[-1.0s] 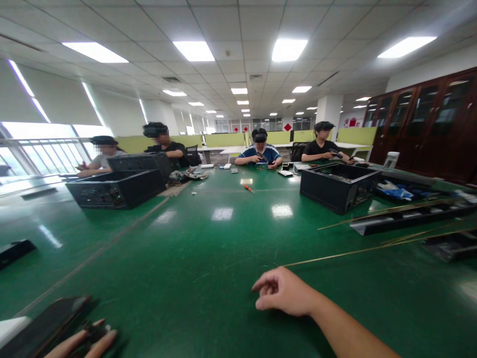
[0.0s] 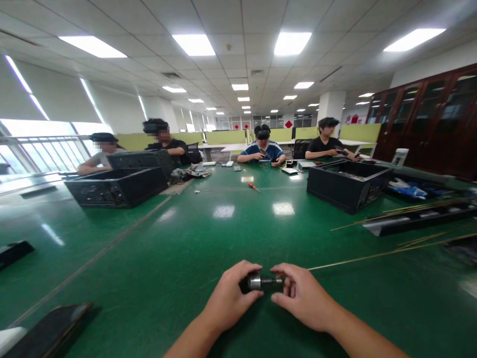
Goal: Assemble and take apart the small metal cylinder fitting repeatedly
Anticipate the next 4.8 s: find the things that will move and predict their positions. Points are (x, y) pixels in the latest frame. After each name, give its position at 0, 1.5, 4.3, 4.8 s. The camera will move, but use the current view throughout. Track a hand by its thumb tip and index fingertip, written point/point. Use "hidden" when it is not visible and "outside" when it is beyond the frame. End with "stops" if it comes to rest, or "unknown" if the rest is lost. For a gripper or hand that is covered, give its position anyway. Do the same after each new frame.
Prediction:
small metal cylinder fitting with shaft: (259, 282) (260, 282) outside outside
right hand: (277, 300)/(270, 276) (278, 285)/(275, 286) (279, 324)/(269, 306) (280, 328)/(269, 308)

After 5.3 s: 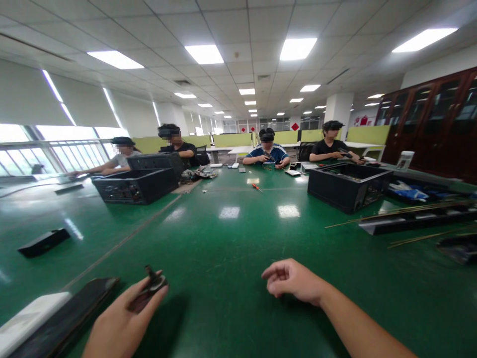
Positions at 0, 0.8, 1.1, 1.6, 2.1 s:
small metal cylinder fitting with shaft: (198, 292) (263, 267) (266, 270) (264, 267) (246, 249)
right hand: (269, 294)/(263, 280) (276, 277)/(271, 257) (272, 274)/(270, 271) (275, 265)/(277, 277) (286, 250)/(285, 254)

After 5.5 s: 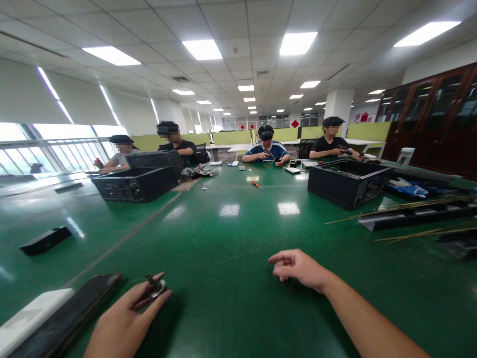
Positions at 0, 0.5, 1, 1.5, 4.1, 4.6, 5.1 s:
small metal cylinder fitting with shaft: hidden (258, 262) (262, 265) (260, 262) (140, 311) (140, 311) (143, 293)
right hand: (274, 273)/(269, 263) (274, 275)/(270, 250) (271, 272)/(270, 266) (274, 261)/(275, 268) (273, 289)/(263, 276) stops

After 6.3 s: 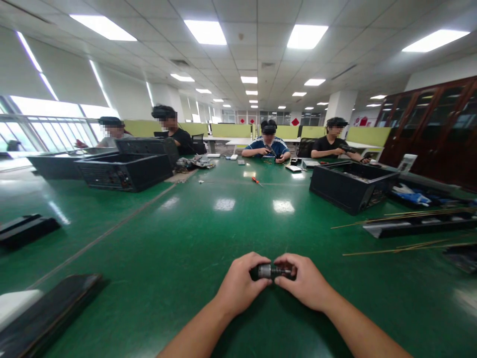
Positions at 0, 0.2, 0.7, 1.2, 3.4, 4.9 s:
small metal cylinder fitting with shaft: (267, 271) (267, 271) (269, 269) (267, 268) (120, 332) (120, 332)
left hand: (269, 281)/(273, 267) (269, 281)/(273, 267) (271, 280)/(274, 267) (268, 278)/(272, 264) (226, 327)/(226, 294) unknown
right hand: (280, 280)/(274, 268) (278, 280)/(273, 271) (277, 275)/(274, 273) (278, 273)/(276, 272) (280, 299)/(272, 303) (282, 304)/(267, 287)

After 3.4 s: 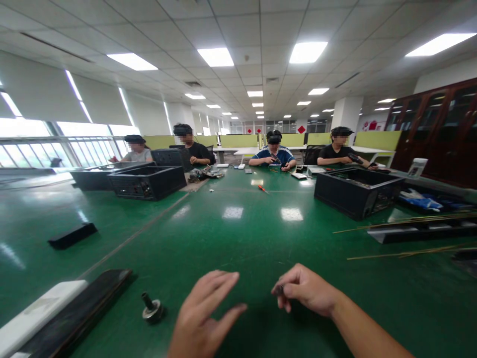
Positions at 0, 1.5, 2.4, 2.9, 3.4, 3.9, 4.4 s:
small metal cylinder fitting with shaft: (152, 309) (152, 309) (198, 265) (220, 244) (265, 268) (265, 268) (261, 264)
right hand: (280, 292)/(274, 298) (283, 299)/(271, 286) (282, 301)/(271, 287) (280, 293)/(271, 281) (276, 281)/(273, 268) (273, 276)/(270, 278) (277, 268)/(277, 278)

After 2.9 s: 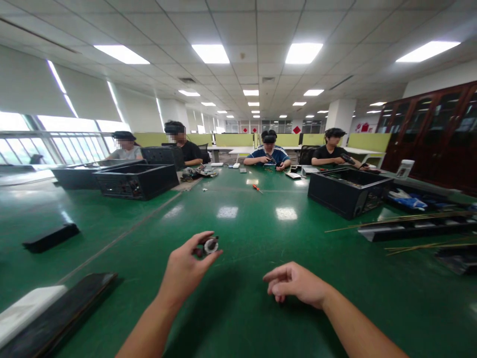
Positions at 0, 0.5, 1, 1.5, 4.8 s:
small metal cylinder fitting with shaft: (210, 245) (258, 268) (258, 268) (253, 264) (136, 318)
left hand: (219, 252)/(214, 237) (260, 277)/(264, 264) (263, 280)/(265, 267) (257, 275)/(260, 261) unknown
right hand: (272, 293)/(264, 280) (268, 280)/(266, 267) (266, 275)/(263, 278) (270, 267)/(269, 277) (271, 279)/(264, 279)

